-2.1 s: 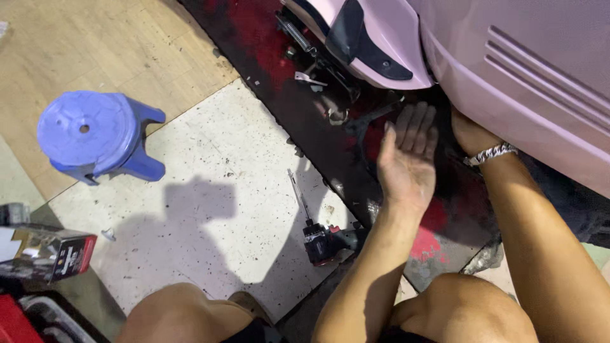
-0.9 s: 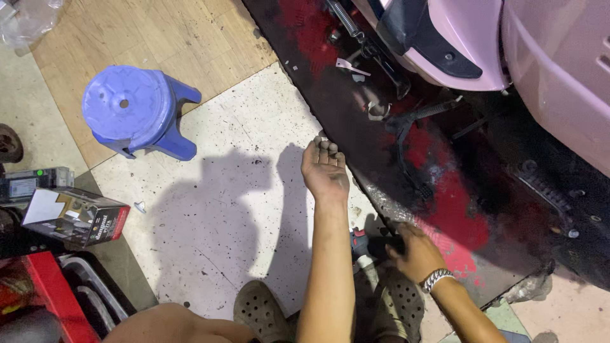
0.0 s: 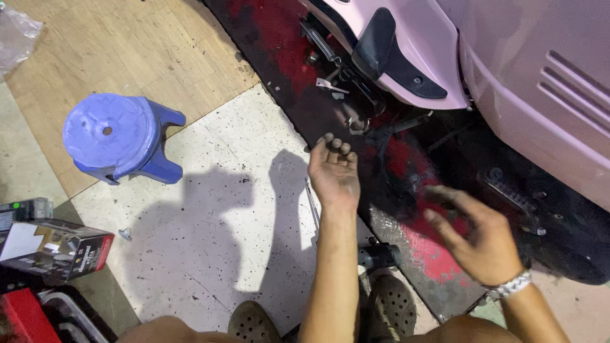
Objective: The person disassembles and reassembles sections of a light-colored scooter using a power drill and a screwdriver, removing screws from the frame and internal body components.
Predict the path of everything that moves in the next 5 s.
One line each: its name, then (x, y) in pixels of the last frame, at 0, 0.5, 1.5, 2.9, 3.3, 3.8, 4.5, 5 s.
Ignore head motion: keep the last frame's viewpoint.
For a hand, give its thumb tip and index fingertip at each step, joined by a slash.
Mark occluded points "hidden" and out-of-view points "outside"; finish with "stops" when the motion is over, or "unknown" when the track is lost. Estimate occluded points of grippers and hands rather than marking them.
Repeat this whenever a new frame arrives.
left hand: (322, 140)/(330, 140) (373, 124)/(385, 119) (390, 92)/(426, 82) (381, 86)/(426, 77) (382, 96)/(416, 88) outside (560, 94)/(507, 105) (414, 191)/(393, 194)
right hand: (429, 220)/(433, 192) (507, 204)/(499, 169) (504, 120)/(497, 110) (485, 138)/(528, 128) (505, 154)/(489, 136) unknown

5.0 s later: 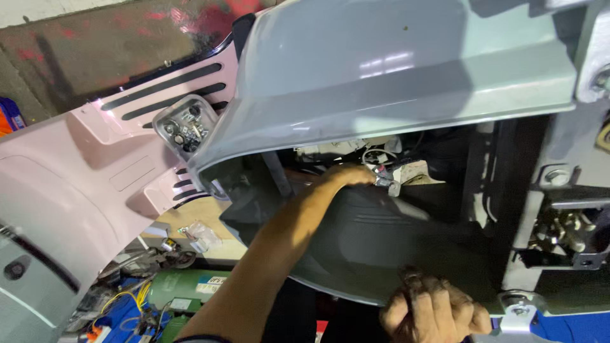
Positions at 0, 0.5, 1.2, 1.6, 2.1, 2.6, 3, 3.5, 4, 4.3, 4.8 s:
left hand: (374, 178)/(369, 183) (344, 179)/(341, 177) (335, 241)/(344, 230) (357, 182)/(366, 171) (358, 175)/(365, 165) (358, 175)/(366, 166) (361, 181)/(370, 175) (352, 177)/(358, 172) (338, 194)/(343, 192) (328, 236)/(330, 232) (287, 267)/(289, 259)
right hand: (407, 288)/(414, 274) (431, 245)/(434, 217) (371, 173)/(380, 170) (372, 178)/(381, 174) (362, 179)/(371, 174) (361, 176)/(371, 170) (369, 156)/(385, 145) outside/(351, 330) (399, 291)/(402, 274) (382, 309)/(385, 288) (322, 342)/(324, 322)

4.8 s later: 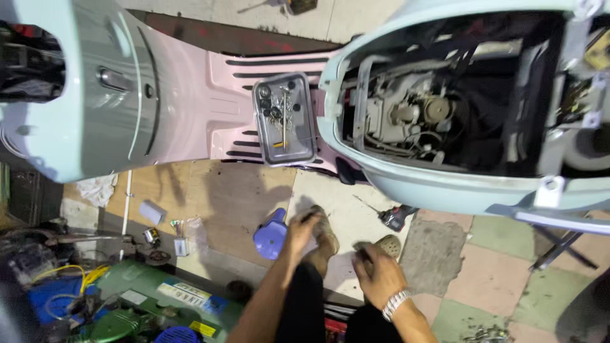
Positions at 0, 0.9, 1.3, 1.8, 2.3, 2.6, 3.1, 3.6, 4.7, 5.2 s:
orange and black cordless impact driver: (299, 5) (299, 5) (305, 23) (308, 49) outside outside outside outside outside outside
left hand: (319, 216)/(321, 212) outside (304, 14)/outside outside unknown
right hand: (355, 257)/(358, 244) (322, 63)/(330, 53) (321, 69)/(329, 58) outside outside outside outside outside outside outside

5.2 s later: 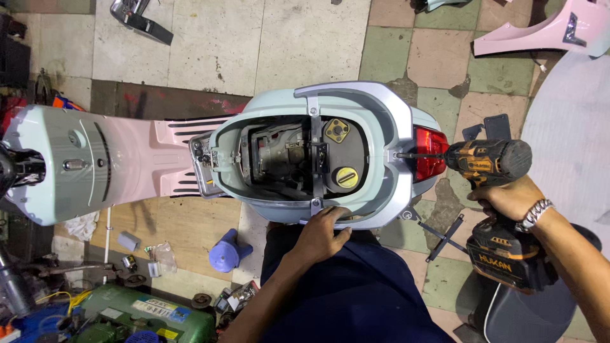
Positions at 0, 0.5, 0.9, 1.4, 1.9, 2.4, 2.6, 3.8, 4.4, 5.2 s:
orange and black cordless impact driver: (498, 186) (457, 238) (360, 262) (347, 253) (334, 238) (337, 234) (339, 239) (334, 225) (364, 227) (347, 108)
left hand: (349, 232)/(347, 213) (329, 238)/(328, 228) (326, 236)/(330, 229) (314, 231)/(317, 227) (295, 225)/(295, 216) (303, 214)/(306, 199) (307, 212)/(309, 202) stops
right hand: (471, 196)/(478, 194) (454, 248)/(443, 226) (356, 278)/(368, 267) (346, 272)/(361, 248) (334, 256)/(345, 228) (330, 249)/(345, 232) (327, 254)/(346, 241) (332, 241)/(333, 218) (358, 244)/(367, 218) (345, 127)/(357, 111)

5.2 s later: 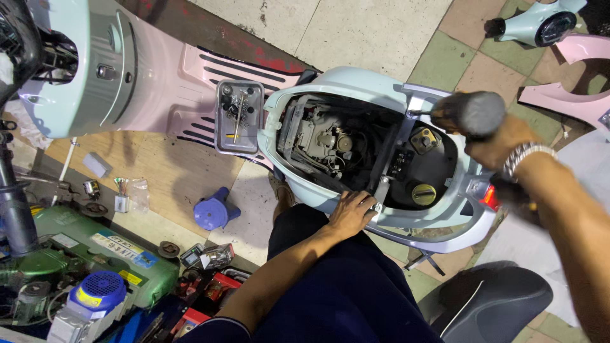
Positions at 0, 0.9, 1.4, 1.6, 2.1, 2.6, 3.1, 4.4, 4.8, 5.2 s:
orange and black cordless impact driver: (478, 129) (523, 101) (325, 287) (272, 280) (268, 265) (266, 266) (274, 258) (282, 199) (288, 189) (288, 189)
pink and pale blue scooter rear body cover: (329, 197) (329, 197) (329, 197) (329, 197) (329, 197) (329, 197) (329, 197) (329, 197) (329, 197) (311, 187)
left hand: (376, 213)/(375, 202) (378, 215)/(377, 201) (324, 318)/(319, 273) (288, 292)/(288, 277) (285, 276)/(280, 274) (281, 270)/(281, 270) (289, 257)/(289, 257) (287, 205)/(280, 209) (294, 182)/(302, 173) (290, 176)/(310, 161)
right hand: (470, 148)/(485, 134) (520, 132)/(541, 113) (324, 311)/(321, 290) (259, 303)/(266, 276) (321, 198)/(338, 190) (317, 205)/(333, 188) (377, 219)/(398, 204) (325, 192)/(324, 183) (327, 197)/(329, 176) (329, 193)/(333, 171)

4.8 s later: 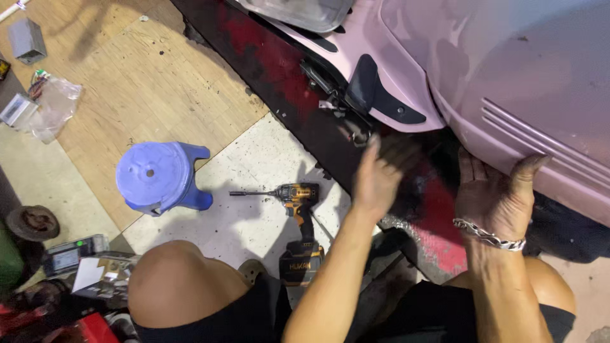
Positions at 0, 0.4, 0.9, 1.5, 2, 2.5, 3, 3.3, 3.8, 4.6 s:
pink and pale blue scooter rear body cover: (524, 95) (537, 81) (519, 90) (493, 96) (508, 74) (514, 72) (527, 79) (527, 85) (535, 93) (532, 87)
left hand: (371, 143)/(388, 140) (377, 117)/(430, 106) (386, 121)/(430, 110) (450, 119)/(448, 113) (549, 175)/(560, 136) (565, 167)/(575, 143) (585, 179)/(597, 158) (579, 185)/(593, 163) (591, 195)/(602, 173) (580, 179)/(588, 157)
right hand: (543, 162)/(512, 128) (553, 152)/(534, 113) (545, 152)/(549, 107) (536, 154)/(521, 109) (563, 167)/(549, 133) (552, 134)/(551, 118) (495, 163)/(510, 157) (499, 163)/(517, 158) (507, 148)/(530, 144) (504, 136)/(528, 131)

